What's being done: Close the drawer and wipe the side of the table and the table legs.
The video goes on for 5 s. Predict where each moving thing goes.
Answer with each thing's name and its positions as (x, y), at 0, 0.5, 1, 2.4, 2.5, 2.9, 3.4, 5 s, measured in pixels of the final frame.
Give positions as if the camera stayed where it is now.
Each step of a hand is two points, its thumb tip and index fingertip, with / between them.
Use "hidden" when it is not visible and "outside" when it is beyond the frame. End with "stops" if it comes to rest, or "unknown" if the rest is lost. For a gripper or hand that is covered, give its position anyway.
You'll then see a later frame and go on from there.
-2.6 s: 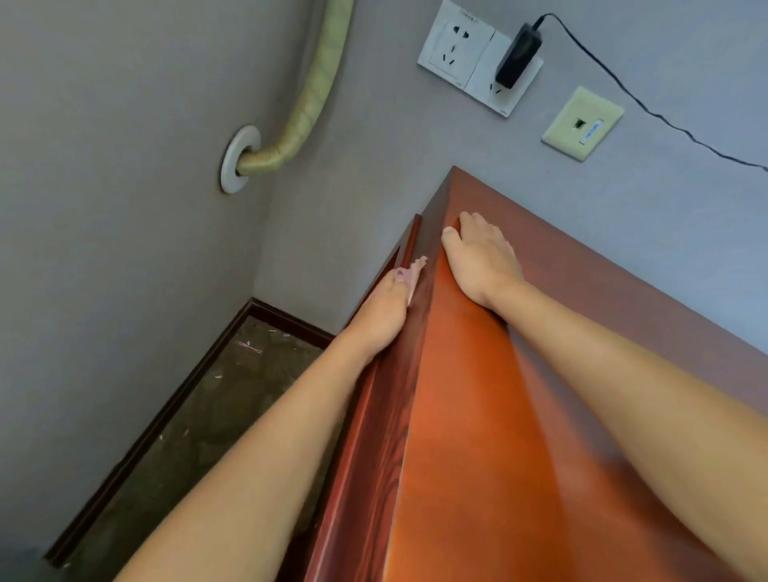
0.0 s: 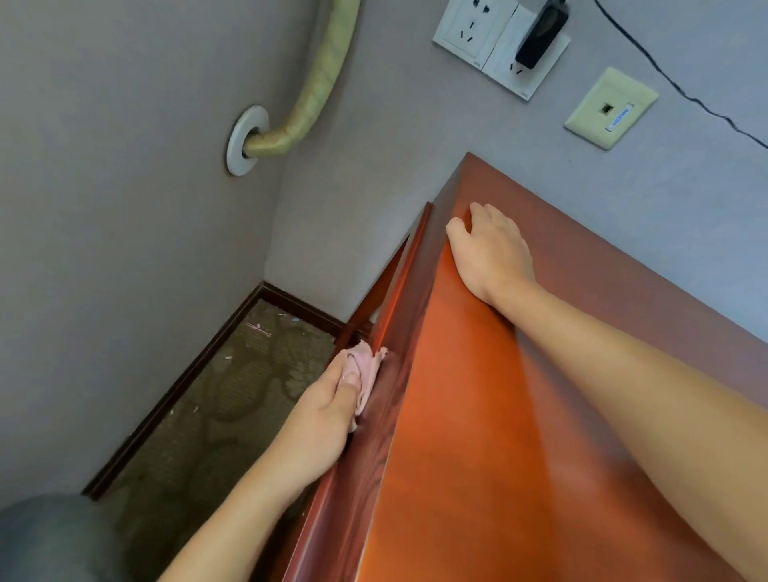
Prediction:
pink cleaning cloth: (362, 370) (427, 211) (416, 235) (381, 332) (394, 301) (413, 240) (419, 216) (364, 311)
left hand: (366, 344)/(383, 327) (425, 207)/(435, 222) (408, 232)/(419, 251) (370, 325)/(388, 313) (383, 296)/(398, 286) (403, 240)/(411, 236) (412, 212)/(422, 206) (354, 320)/(353, 323)
right hand: (459, 216)/(473, 207) (459, 217)/(475, 199) (455, 217)/(470, 201) (449, 230)/(451, 219) (451, 231)/(451, 216) (453, 234)/(452, 214) (447, 236)/(445, 219) (439, 240)/(444, 220)

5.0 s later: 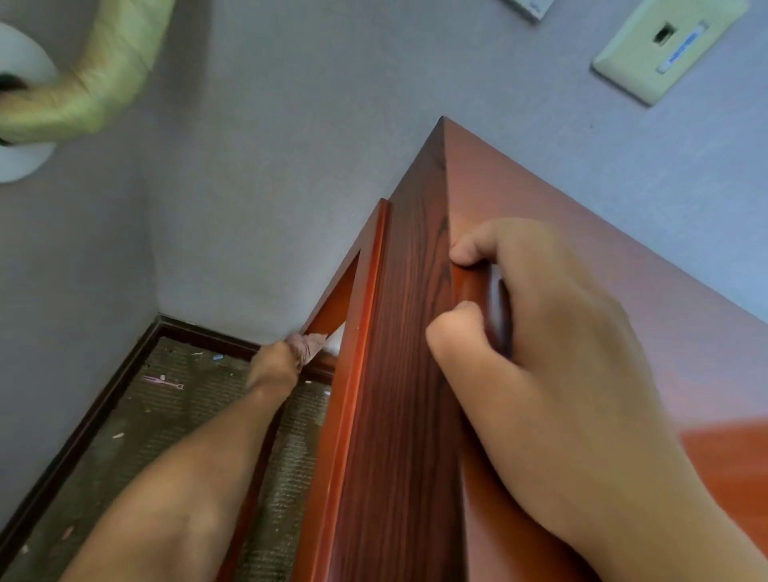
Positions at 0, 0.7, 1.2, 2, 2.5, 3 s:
pink cleaning cloth: (307, 348) (588, 167) outside outside outside outside
left hand: (294, 363)/(293, 366) (512, 233)/(508, 200) outside/(745, 574) outside outside outside
right hand: (432, 310)/(439, 267) (569, 302)/(655, 160) outside outside outside outside

